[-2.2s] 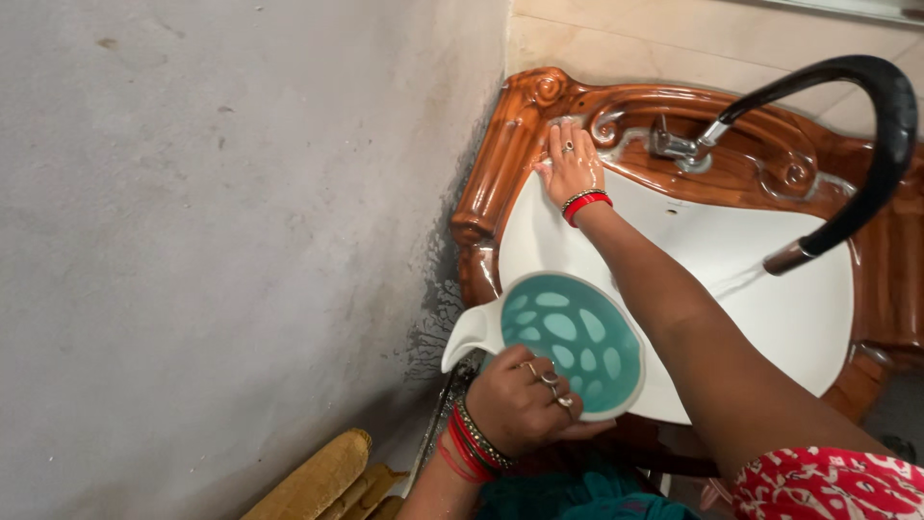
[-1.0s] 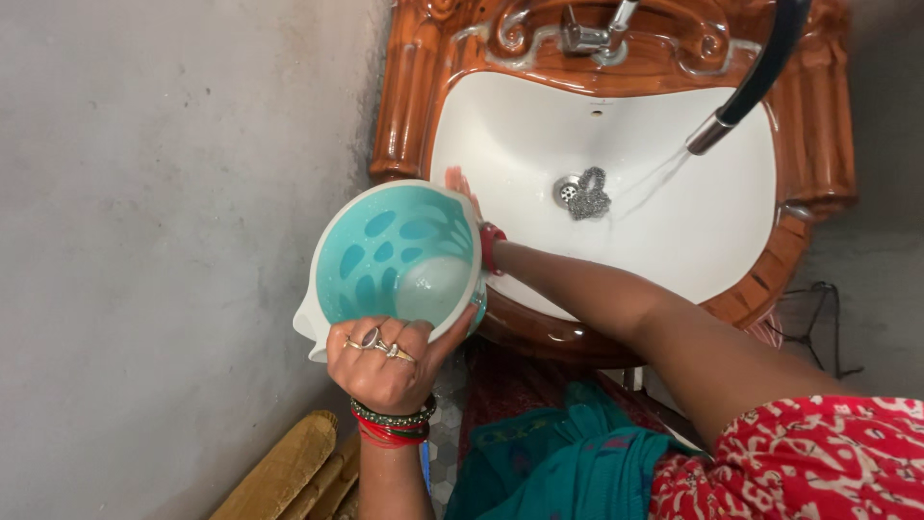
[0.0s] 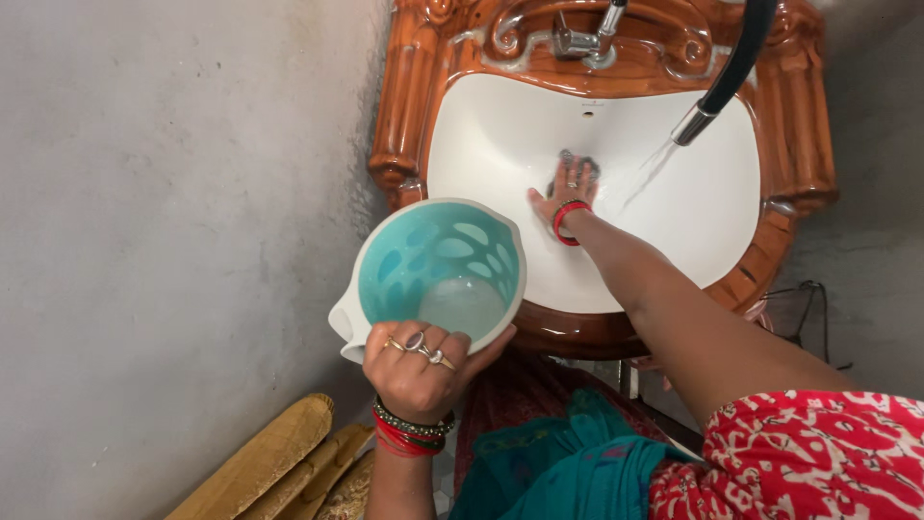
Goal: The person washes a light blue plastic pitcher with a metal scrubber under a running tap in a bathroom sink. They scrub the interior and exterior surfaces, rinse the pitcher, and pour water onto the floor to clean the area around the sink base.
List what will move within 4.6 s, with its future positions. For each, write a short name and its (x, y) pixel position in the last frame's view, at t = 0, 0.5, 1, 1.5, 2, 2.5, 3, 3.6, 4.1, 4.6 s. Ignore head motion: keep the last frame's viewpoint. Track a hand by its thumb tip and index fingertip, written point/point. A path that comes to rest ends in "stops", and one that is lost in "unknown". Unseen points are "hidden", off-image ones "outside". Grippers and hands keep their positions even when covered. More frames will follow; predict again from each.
white and teal spotted plastic pitcher: (437, 280) (455, 274) (465, 263) (528, 228) (573, 23) (505, 21) (557, 175) (575, 203) (563, 195) (599, 168)
steel wool scrubber: (575, 172) (673, 156) (674, 199) (770, 47) (777, 68) (675, 152) (588, 223) hidden hidden hidden
left hand: (502, 324)/(456, 358) (515, 319)/(464, 353) (519, 311)/(468, 343) (561, 285)/(513, 302) (621, 86)/(613, 83) (577, 76)/(564, 78) (578, 222)/(560, 209) (582, 249)/(580, 236) (555, 233)/(547, 226) (688, 163)/(681, 118)
right hand: (529, 197)/(559, 163) (638, 215)/(639, 176) (639, 241)/(634, 207) (723, 100)/(723, 76) (703, 138)/(707, 85) (646, 163)/(639, 164) (619, 148)/(619, 148) (588, 72)/(628, 26) (634, 164)/(628, 168) (860, 23)/(834, 59)

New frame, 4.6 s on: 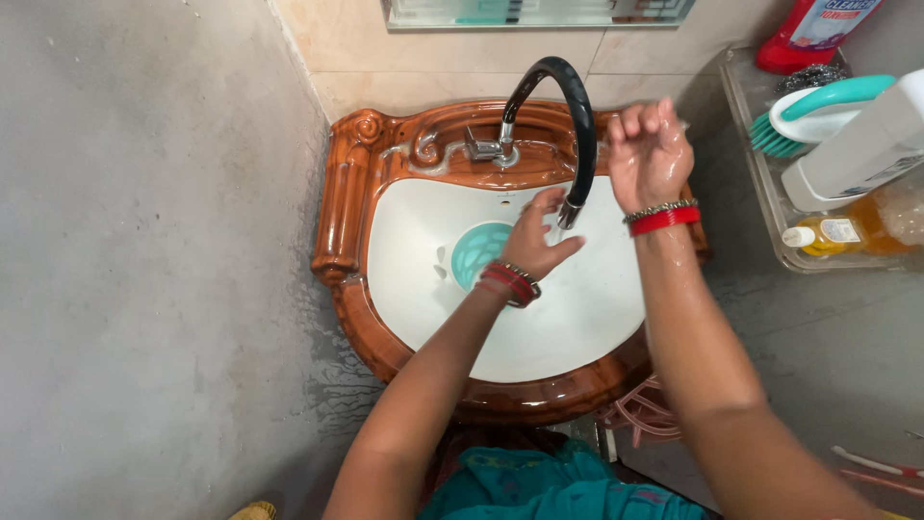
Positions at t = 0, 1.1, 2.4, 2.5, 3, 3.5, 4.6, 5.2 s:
white and teal spotted plastic pitcher: (484, 256) (484, 256) (484, 256) (484, 256) (484, 256) (484, 256) (484, 256) (525, 257)
black flexible faucet spout: (569, 79) (556, 35) outside outside outside outside (579, 9) (562, 54)
left hand: (574, 232)/(560, 198) (581, 122)/(581, 116) (482, 48)/(501, 64) (494, 40)/(513, 52) (516, 61)/(511, 27) (519, 53)/(543, 71) (520, 122)/(500, 106) (527, 289)/(536, 282)
right hand: (655, 116)/(647, 142) (580, 175)/(579, 182) (500, 139)/(505, 120) (521, 117)/(522, 96) outside/(529, 15) (531, 8)/(540, 27) (559, 19)/(571, 39) (543, 44)/(553, 63)

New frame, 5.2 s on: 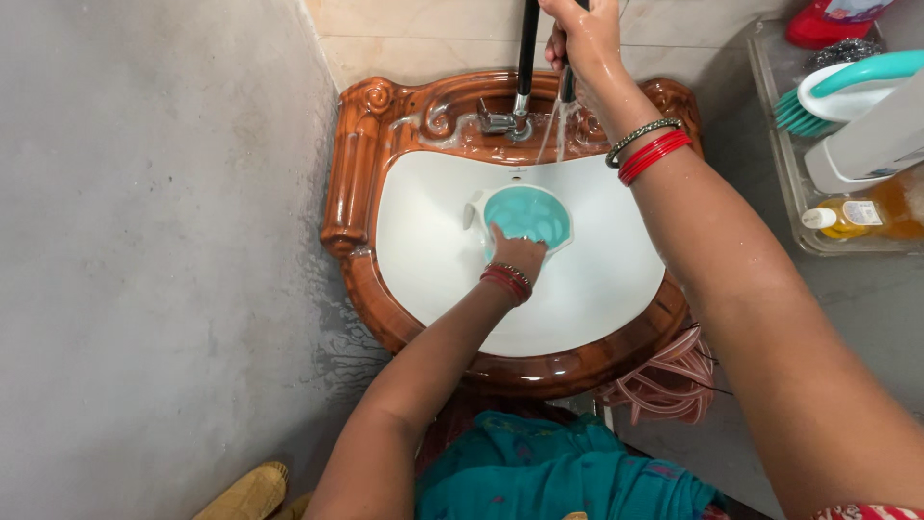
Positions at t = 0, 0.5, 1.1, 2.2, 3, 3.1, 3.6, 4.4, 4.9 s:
white and teal spotted plastic pitcher: (524, 224) (545, 195) (497, 228) stops
black flexible faucet spout: (566, 12) outside outside outside outside outside outside outside outside
left hand: (526, 258)/(535, 251) (540, 233)/(557, 214) (503, 131)/(492, 130) outside outside outside outside outside (515, 44)/(506, 19)
right hand: (548, 1)/(557, 22) (529, 46)/(536, 79) (509, 11)/(542, 12) outside outside outside outside outside (567, 20)/(546, 52)

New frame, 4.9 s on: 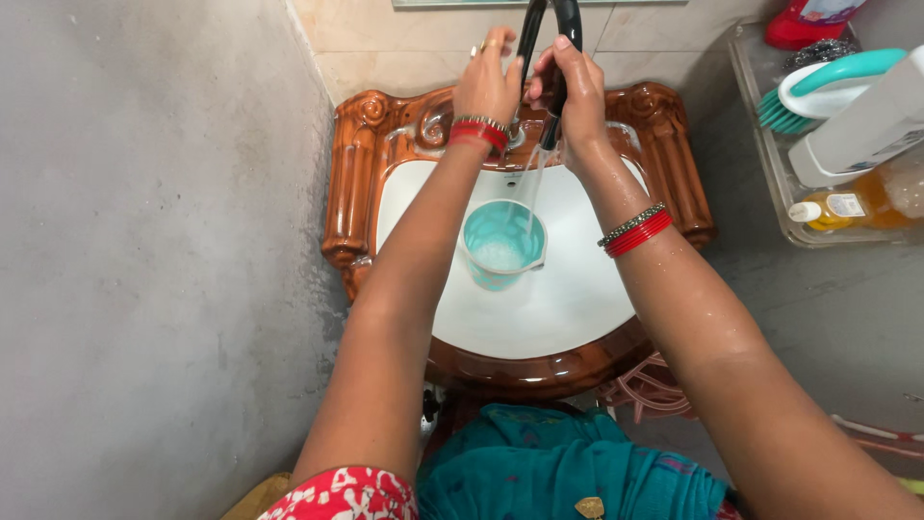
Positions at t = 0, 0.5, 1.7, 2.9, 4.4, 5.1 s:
white and teal spotted plastic pitcher: (502, 243) (495, 244) (407, 81) (452, 173) (409, 300) (356, 275)
steel wool scrubber: (521, 254) (521, 254) (521, 254) (521, 254) (521, 254) (537, 231)
black flexible faucet spout: (567, 17) (559, 19) (583, 99) stops
left hand: (515, 62)/(506, 38) (485, 273)/(498, 268) (458, 152)/(455, 131) (458, 219)/(464, 213) (460, 350)/(430, 340) (419, 323)/(386, 332)
right hand: (565, 41)/(545, 71) (599, 54)/(561, 77) (519, 132)/(516, 144) (447, 334)/(436, 311) (396, 139)/(393, 135) (527, 254)/(526, 221)

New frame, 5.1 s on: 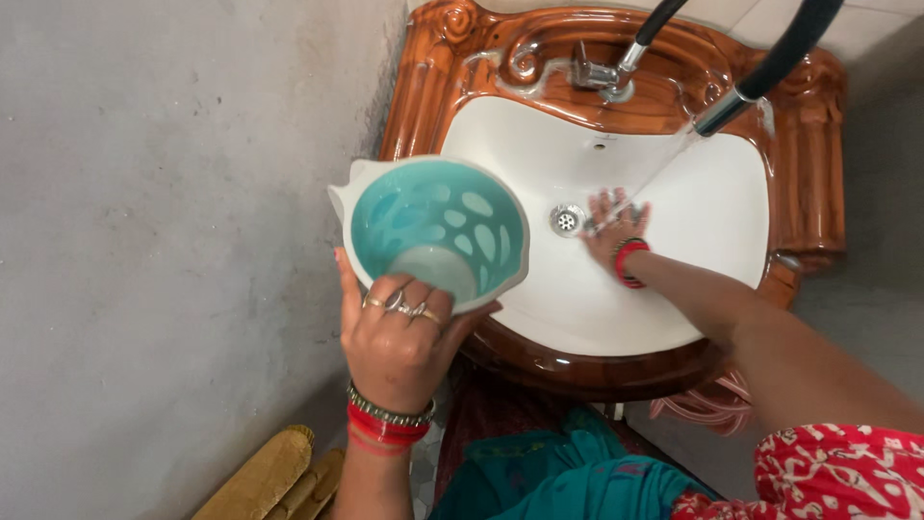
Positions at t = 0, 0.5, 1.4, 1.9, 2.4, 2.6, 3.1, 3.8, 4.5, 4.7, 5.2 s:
white and teal spotted plastic pitcher: (435, 235) (543, 115) (498, 148) (450, 155) (548, 162) (583, 215) (593, 210) (585, 206) stops
steel wool scrubber: (615, 217) (573, 233) (593, 241) (633, 199) (537, 257) (690, 223) (688, 359) (777, 120) (779, 135) stops
clear pump bottle of amber soap: outside outside outside outside outside outside outside outside outside outside (607, 206)
left hand: (486, 306)/(447, 307) (564, 176)/(543, 165) (529, 199)/(511, 185) (488, 205)/(463, 195) (563, 212)/(545, 202) (595, 235)/(589, 232) (590, 260)/(592, 234) (620, 264)/(604, 266) (610, 212)/(612, 219) (602, 184)/(606, 187) (608, 175)/(596, 155)
right hand: (580, 233)/(589, 196) (646, 237)/(638, 201) (612, 232)/(614, 212) (595, 214)/(629, 188) (524, 289)/(518, 254) (656, 265)/(657, 233) (668, 345)/(652, 331) (726, 156)/(750, 127) outside outside (602, 165)/(597, 162)

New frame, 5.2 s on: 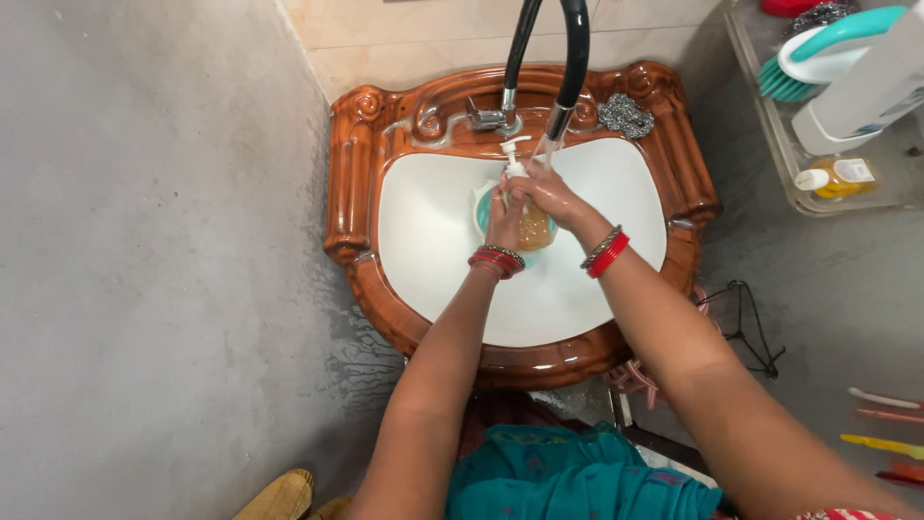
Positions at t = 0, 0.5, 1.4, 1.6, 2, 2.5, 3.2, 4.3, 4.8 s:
clear pump bottle of amber soap: (530, 214) (523, 206) (545, 216) (543, 223) (536, 215) (540, 208) (438, 136) (388, 124) (394, 119)
left hand: (517, 188)/(509, 175) (492, 189)/(527, 186) (529, 183)/(527, 173) (536, 192)/(542, 190) (539, 200)/(529, 176) (548, 182)/(541, 172) (440, 121)/(419, 112) (395, 118)/(372, 100) (414, 136)/(351, 108)
right hand: (508, 182)/(506, 181) (501, 169)/(507, 162) (533, 172)/(521, 181) (559, 175)/(527, 175) (537, 147)/(526, 172) (570, 192)/(542, 203) (534, 175)/(518, 170) (518, 272)/(524, 241) (517, 268)/(521, 235)

